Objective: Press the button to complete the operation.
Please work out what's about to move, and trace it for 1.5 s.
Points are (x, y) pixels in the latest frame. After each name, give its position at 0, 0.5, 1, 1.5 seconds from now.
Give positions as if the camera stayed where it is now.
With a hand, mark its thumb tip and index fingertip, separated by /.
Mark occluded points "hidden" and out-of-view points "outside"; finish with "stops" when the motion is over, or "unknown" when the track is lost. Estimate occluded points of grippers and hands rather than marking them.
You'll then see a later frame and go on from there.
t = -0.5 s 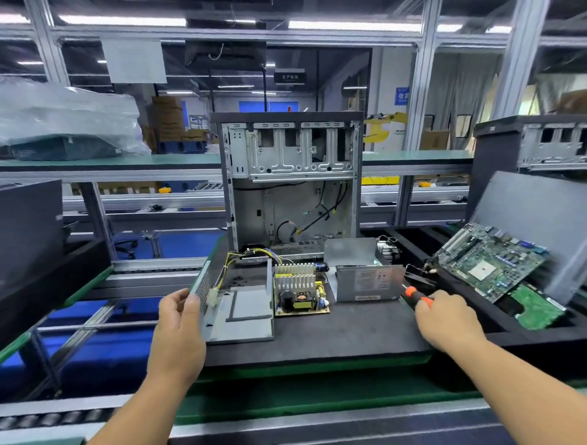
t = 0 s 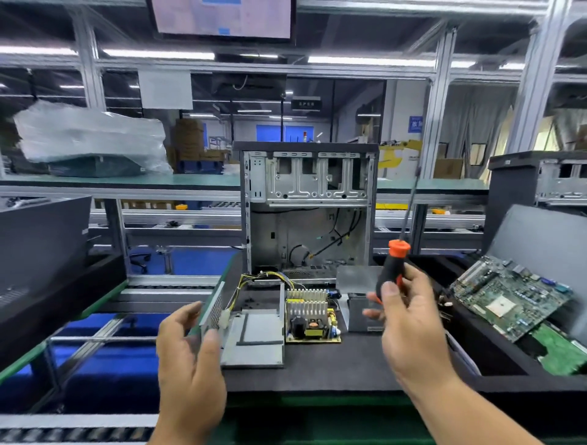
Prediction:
screwdriver with orange and black handle: (398, 250) (311, 291) (222, 274) (108, 324)
left hand: (209, 331)/(202, 304) (318, 318)/(326, 298) (216, 286)/(232, 283) (100, 341)/(128, 339)
right hand: (388, 282)/(388, 265) (307, 326)/(304, 305) outside/(176, 434) outside

